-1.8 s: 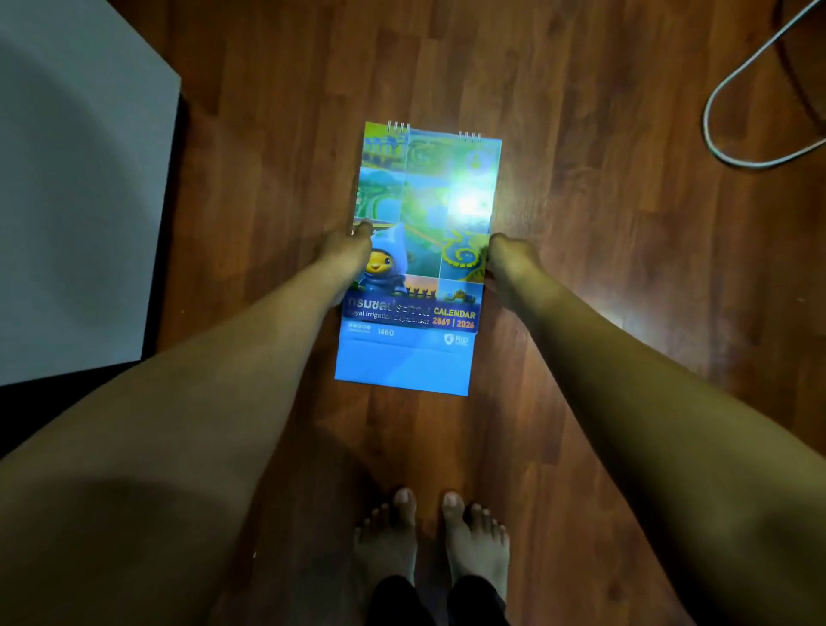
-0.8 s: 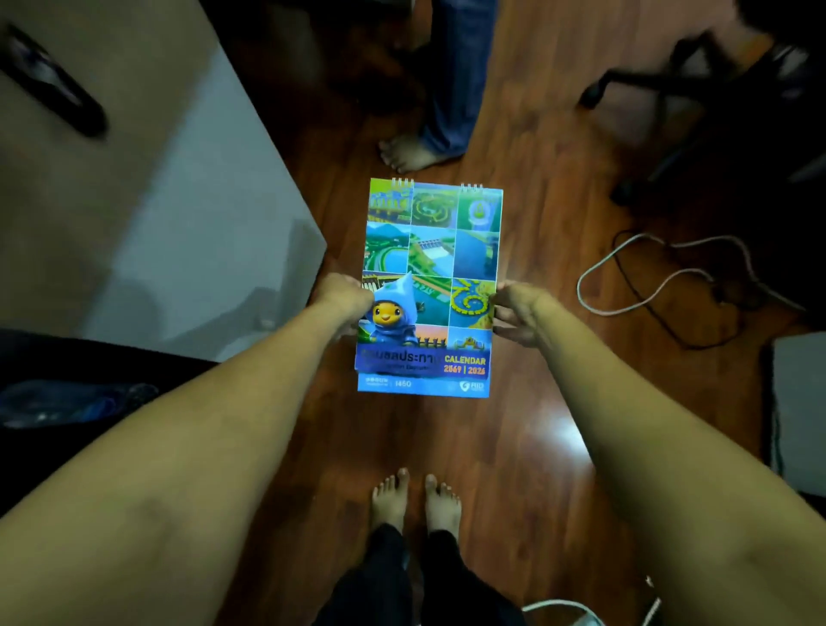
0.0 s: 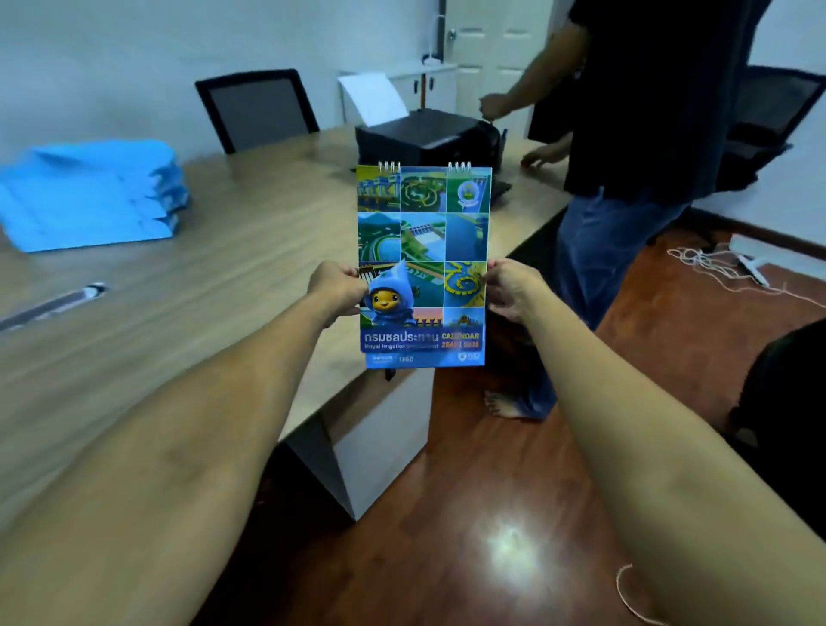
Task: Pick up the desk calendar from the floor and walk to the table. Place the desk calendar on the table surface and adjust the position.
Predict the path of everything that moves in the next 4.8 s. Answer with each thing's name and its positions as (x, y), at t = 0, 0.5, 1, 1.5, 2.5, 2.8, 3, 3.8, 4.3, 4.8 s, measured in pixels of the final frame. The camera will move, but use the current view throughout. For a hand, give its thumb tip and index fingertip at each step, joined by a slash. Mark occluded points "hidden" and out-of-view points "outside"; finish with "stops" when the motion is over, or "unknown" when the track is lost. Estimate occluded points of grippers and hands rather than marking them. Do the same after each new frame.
blue spiral-bound desk calendar: (423, 266) (100, 283) outside outside outside outside outside outside outside outside
left hand: (368, 291)/(368, 281) (31, 346)/(27, 349) outside outside outside outside outside outside outside outside
right hand: (484, 282)/(478, 270) (189, 278)/(177, 267) outside (13, 324)/outside outside (8, 441)/outside (9, 442)/outside (16, 297)/(24, 324) (58, 309)/(38, 329) (85, 314)/(85, 322)

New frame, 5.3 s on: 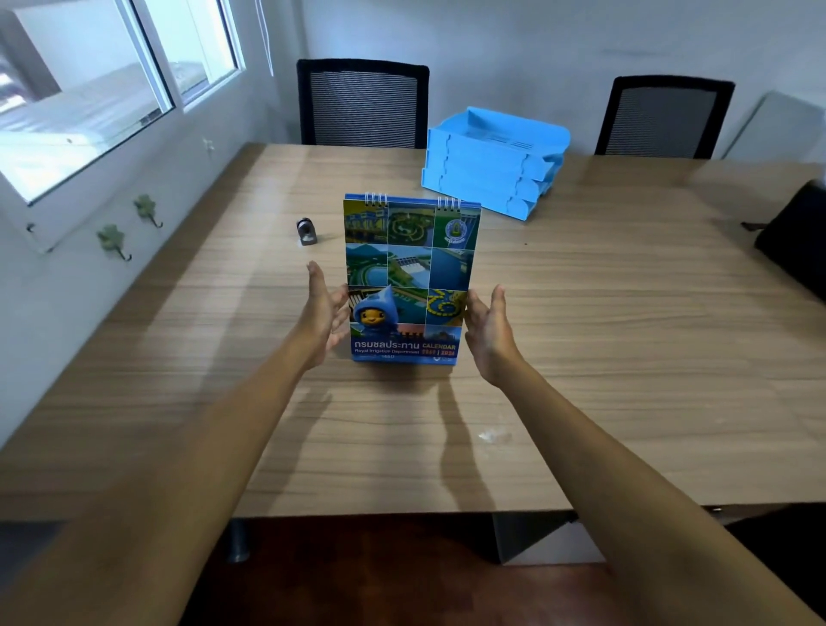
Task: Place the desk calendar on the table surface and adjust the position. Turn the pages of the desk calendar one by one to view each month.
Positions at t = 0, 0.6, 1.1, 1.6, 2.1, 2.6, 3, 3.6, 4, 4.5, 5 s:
left hand: (312, 264)/(349, 287) (352, 295)/(345, 297) (306, 190)/(330, 213) (371, 185)/(366, 176) (361, 238)/(359, 246) (359, 254)/(359, 260) (314, 167)/(331, 184) (367, 216)/(363, 191) (380, 242)/(366, 235) (344, 240)/(342, 241) (351, 166)/(361, 172)
right hand: (498, 288)/(468, 295) (468, 296)/(463, 305) (516, 218)/(501, 227) (473, 207)/(466, 182) (463, 278)/(459, 264) (470, 273)/(459, 280) (499, 205)/(490, 197) (473, 228)/(474, 194) (452, 278)/(451, 262) (470, 253)/(466, 264) (482, 180)/(470, 173)

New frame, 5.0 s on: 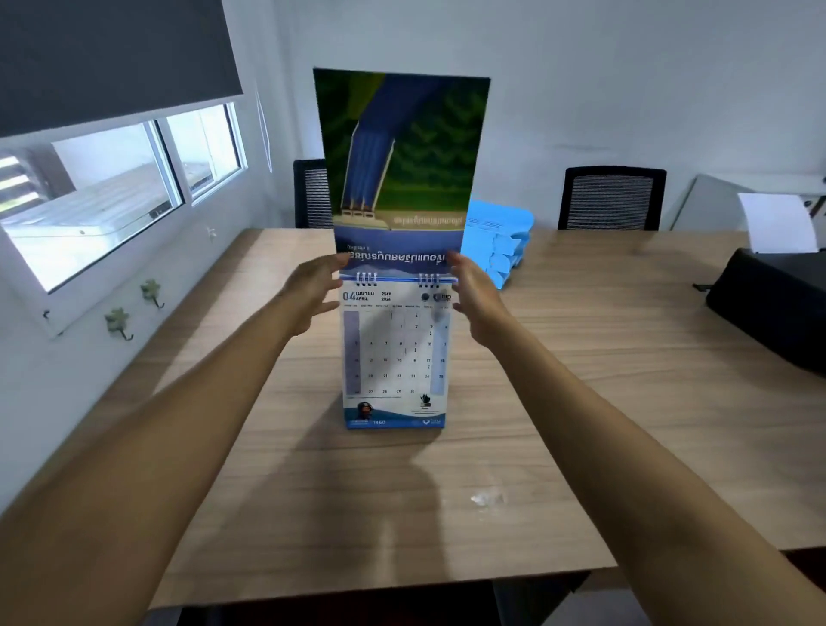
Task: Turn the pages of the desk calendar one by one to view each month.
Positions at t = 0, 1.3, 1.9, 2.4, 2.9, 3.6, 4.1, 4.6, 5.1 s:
blue spiral-bound desk calendar: (396, 347) (395, 365) (395, 349) (395, 350) (397, 356) (396, 362) (394, 350) stops
left hand: (346, 255)/(353, 258) (338, 325)/(335, 324) (354, 292)/(352, 269) (354, 321)/(346, 320) (352, 333)/(353, 325) (334, 318)/(333, 327) (329, 267)/(344, 259) (346, 300)/(345, 269) (349, 295)/(354, 277)
right hand: (455, 262)/(445, 257) (458, 323)/(453, 327) (447, 298)/(436, 263) (444, 343)/(448, 320) (456, 341)/(450, 343) (455, 321)/(454, 323) (468, 279)/(455, 269) (449, 310)/(448, 264) (446, 303)/(444, 273)

